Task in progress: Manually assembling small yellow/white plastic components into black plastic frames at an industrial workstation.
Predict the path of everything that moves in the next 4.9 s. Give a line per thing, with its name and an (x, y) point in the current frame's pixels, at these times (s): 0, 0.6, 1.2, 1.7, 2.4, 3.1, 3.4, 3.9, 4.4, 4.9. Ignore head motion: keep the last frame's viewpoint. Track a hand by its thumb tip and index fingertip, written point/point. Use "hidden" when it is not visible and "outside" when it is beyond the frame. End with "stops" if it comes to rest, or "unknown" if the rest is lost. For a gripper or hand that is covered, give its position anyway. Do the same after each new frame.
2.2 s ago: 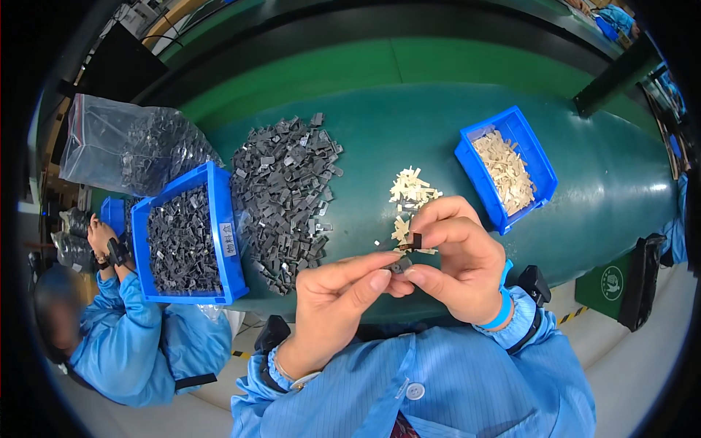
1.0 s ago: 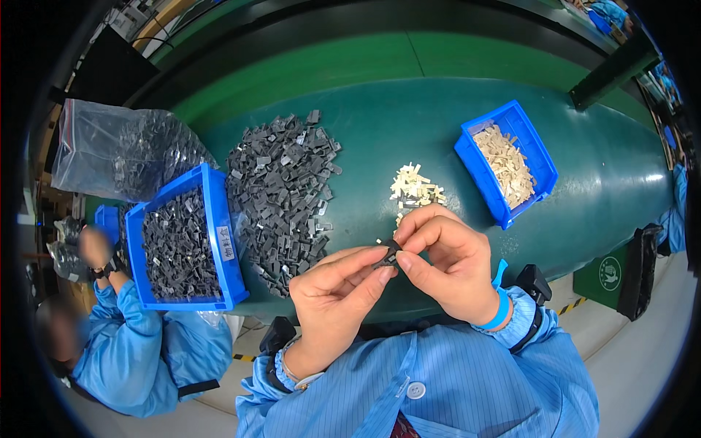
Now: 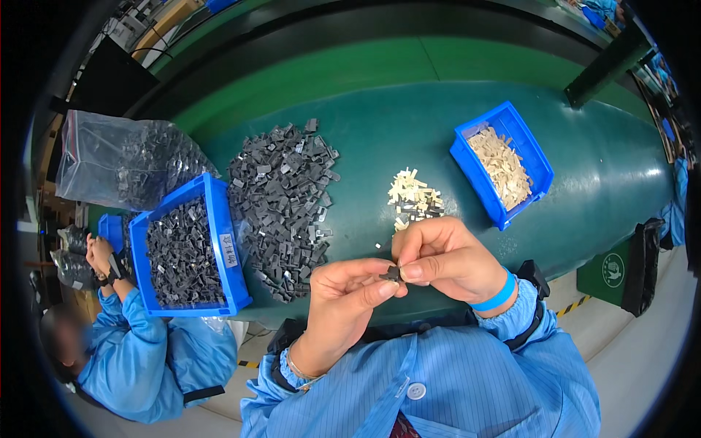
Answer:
black plastic frame: (391, 275) (390, 265) (295, 282) hidden hidden hidden hidden hidden hidden hidden
small black and amber adhesive strip: hidden hidden hidden hidden (381, 315) (376, 283) (376, 282) (377, 282) (358, 266) (368, 265)
cream backing paper strip: hidden hidden hidden hidden hidden hidden hidden hidden (388, 257) (374, 272)
left hand: (387, 291)/(389, 264) (383, 280)/(386, 252) (267, 296)/(268, 273) (220, 266)/(204, 239) (361, 300)/(392, 308) (370, 287)/(381, 277) (370, 286)/(380, 276) (371, 288)/(378, 282) (355, 274)/(368, 274) (362, 278)/(370, 266)
right hand: (407, 269)/(407, 266) (400, 262)/(399, 264) (398, 259)/(405, 247) (392, 250)/(383, 241) (391, 318)/(390, 305) (388, 284)/(384, 267) (395, 286)/(386, 272) (389, 285)/(387, 275) (398, 257)/(394, 251) (382, 270)/(374, 263)

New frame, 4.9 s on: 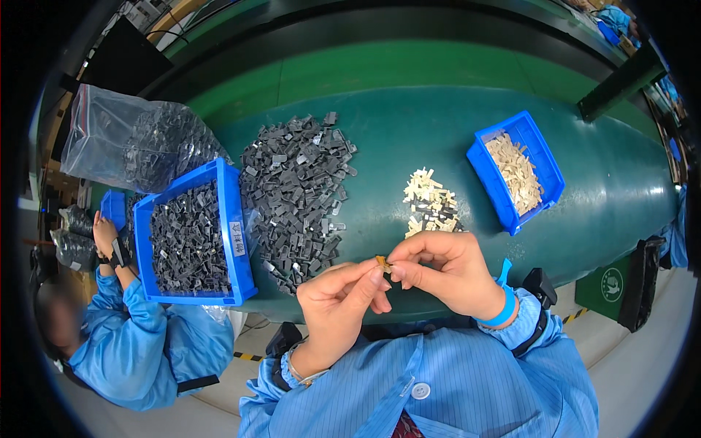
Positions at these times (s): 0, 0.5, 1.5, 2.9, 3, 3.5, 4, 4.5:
small black and amber adhesive strip: (382, 262) (384, 263) (365, 253) hidden hidden (449, 215) (464, 207) (445, 253)
cream backing paper strip: (389, 269) (385, 270) (405, 249) hidden hidden hidden hidden hidden
left hand: (376, 275)/(384, 263) (378, 274)/(384, 263) (363, 266)/(363, 250) (383, 266)/(388, 237) (374, 252)/(375, 221) (361, 177)/(359, 175) (364, 170)/(371, 148) (396, 275)/(411, 247)
right hand: (397, 267)/(389, 260) (397, 270)/(391, 263) (423, 249)/(418, 244) (430, 257)/(431, 253) (433, 247)/(434, 242) (453, 226)/(457, 223) (459, 226)/(467, 209) (423, 287)/(439, 246)

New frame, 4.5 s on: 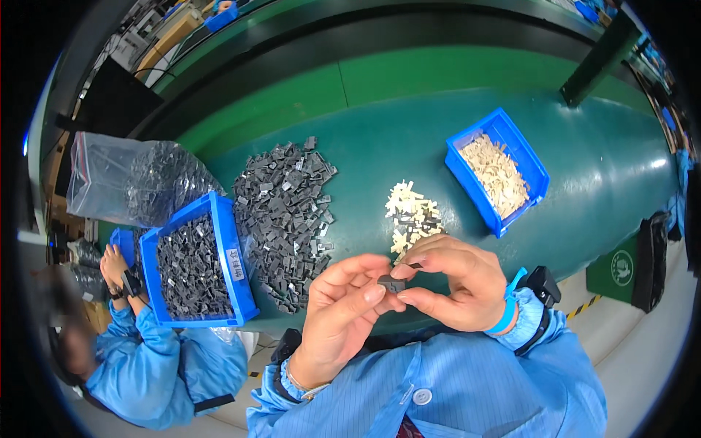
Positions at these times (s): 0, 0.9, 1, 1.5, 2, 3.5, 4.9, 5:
small black and amber adhesive strip: (415, 266) (387, 265) (387, 265) (386, 267) (387, 269) hidden hidden hidden
black plastic frame: (391, 284) (376, 276) (377, 275) (377, 278) (378, 281) (380, 292) (312, 315) (239, 332)
left hand: (371, 290)/(383, 263) (375, 291)/(371, 265) (376, 291)/(372, 265) (377, 293)/(374, 266) (376, 294)/(374, 270) (385, 300)/(384, 265) (296, 327)/(303, 313) (247, 348)/(230, 334)
right hand: (399, 300)/(406, 261) (392, 278)/(395, 273) (392, 280)/(395, 273) (388, 282)/(396, 275) (388, 284)/(400, 277) (381, 289)/(390, 286) (326, 322)/(332, 309) (332, 381)/(332, 366)

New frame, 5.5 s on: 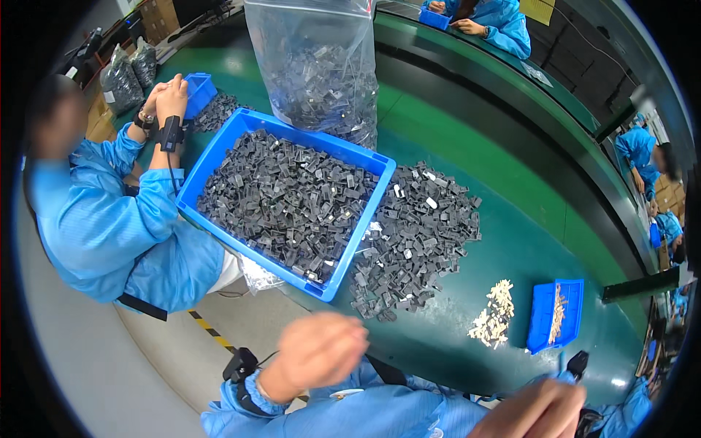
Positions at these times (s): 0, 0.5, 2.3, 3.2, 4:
large blue bin of black parts: (285, 200) (285, 200) (285, 200) (285, 200) (275, 188)
pile of black plastic frames: (415, 235) (410, 246) (421, 257) (419, 261) (408, 257)
left hand: (353, 335)/(350, 321) (404, 329)/(386, 275) (412, 242)/(384, 202) (414, 247)/(378, 202) (317, 241)/(313, 231)
right hand: outside (389, 190)/(391, 164) (383, 202)/(385, 193) (374, 201)/(377, 187) (372, 201)/(376, 183)

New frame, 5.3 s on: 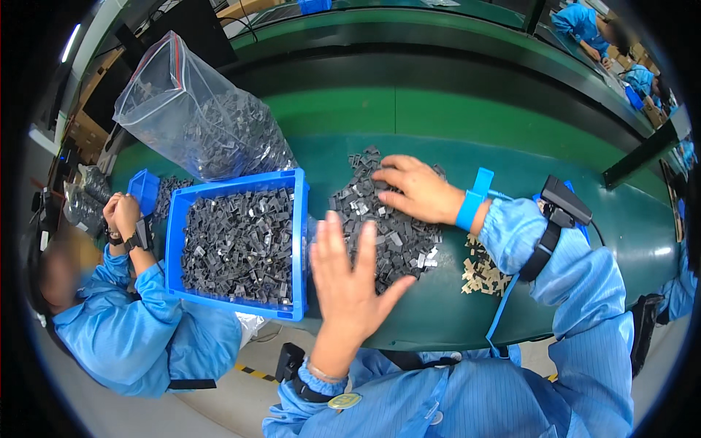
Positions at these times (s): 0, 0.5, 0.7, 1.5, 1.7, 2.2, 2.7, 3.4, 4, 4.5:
left hand: (398, 276)/(357, 221) (424, 303)/(399, 248) (423, 294)/(402, 241) (420, 295)/(409, 242) (420, 289)/(406, 236) (422, 288)/(389, 234) (398, 321)/(411, 305) (454, 322)/(460, 311) (477, 329)/(484, 317) (461, 326)/(467, 320)
right hand: (384, 197)/(376, 176) (369, 195)/(360, 172) (389, 207)/(378, 180) (518, 304)/(520, 297) (503, 296)/(504, 289) (507, 320)/(511, 304) (506, 316)/(510, 306) (498, 336)/(506, 314) (495, 340)/(496, 327) (478, 324)/(476, 308)

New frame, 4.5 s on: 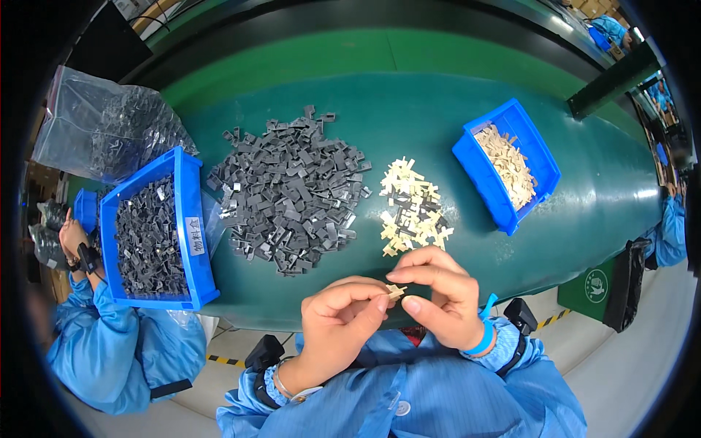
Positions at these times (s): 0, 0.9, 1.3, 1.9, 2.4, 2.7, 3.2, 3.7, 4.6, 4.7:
small blue bin of beige paper scraps: (506, 166) (506, 166) (506, 166) (506, 166) (506, 166) (506, 166) (506, 166) (494, 176) stops
small black and amber adhesive strip: (395, 292) (381, 284) (391, 291) (383, 287) (376, 290) (377, 290) (325, 283) (348, 279) (375, 326) (376, 326)
cream backing paper strip: hidden hidden hidden (387, 294) (375, 301) (375, 301) (532, 169) hidden hidden hidden
left hand: (383, 301)/(391, 292) (381, 296)/(387, 286) (387, 300)/(391, 295) (378, 298)/(385, 290) (369, 298)/(371, 283) (373, 297)/(375, 284) (319, 290)/(325, 280) (344, 289)/(346, 276) (370, 339)/(377, 338) (370, 338)/(378, 337)
right hand: (403, 298)/(395, 277) (398, 295)/(392, 278) (404, 285)/(407, 275) (398, 293)/(390, 289) (386, 295)/(375, 290) (387, 296)/(376, 289) (542, 178)/(542, 176) (538, 178)/(542, 157) (389, 326)/(390, 328) (389, 326)/(391, 327)

